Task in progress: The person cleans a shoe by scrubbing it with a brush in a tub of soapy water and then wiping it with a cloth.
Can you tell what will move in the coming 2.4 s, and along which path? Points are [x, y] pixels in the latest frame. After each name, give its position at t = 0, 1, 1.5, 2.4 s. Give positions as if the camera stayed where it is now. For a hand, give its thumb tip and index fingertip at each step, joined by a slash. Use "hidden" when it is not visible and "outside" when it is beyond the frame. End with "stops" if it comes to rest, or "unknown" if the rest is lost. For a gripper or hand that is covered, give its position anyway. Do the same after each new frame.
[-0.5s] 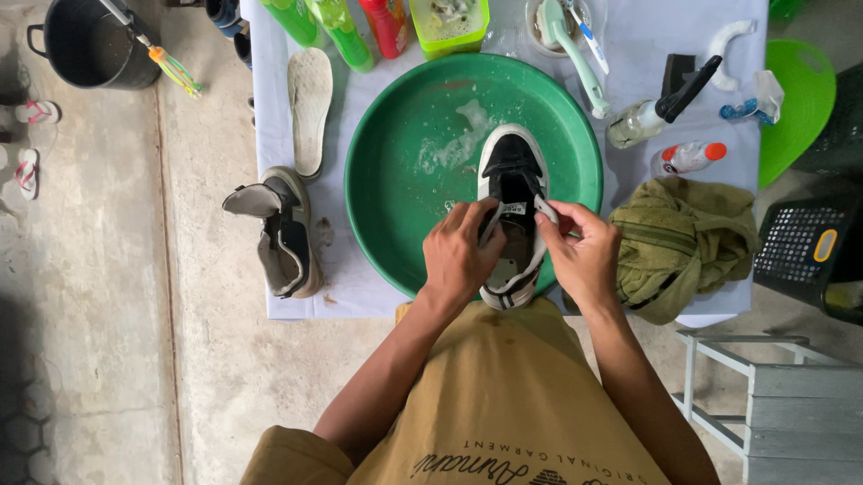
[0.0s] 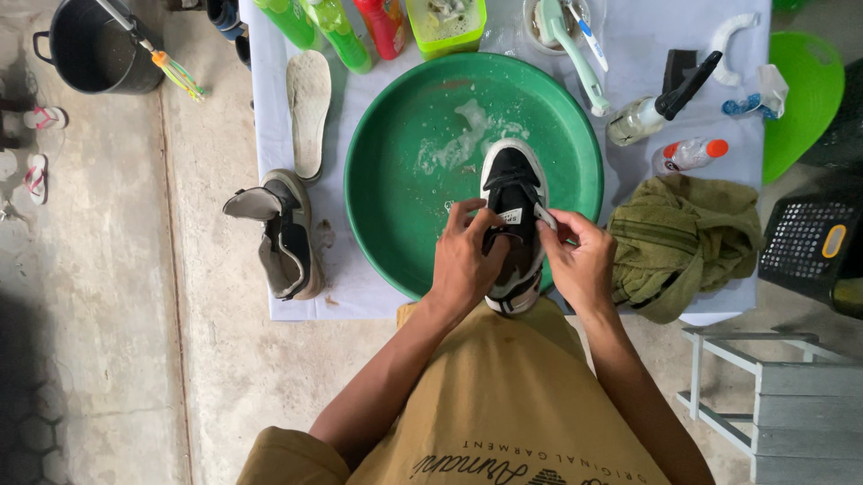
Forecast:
left hand: [501, 239]/[497, 219] [491, 246]/[471, 231] [495, 239]/[474, 230] [485, 234]/[486, 216]
right hand: [542, 224]/[545, 210] [534, 233]/[537, 209] [535, 228]/[534, 220] [527, 232]/[533, 222]

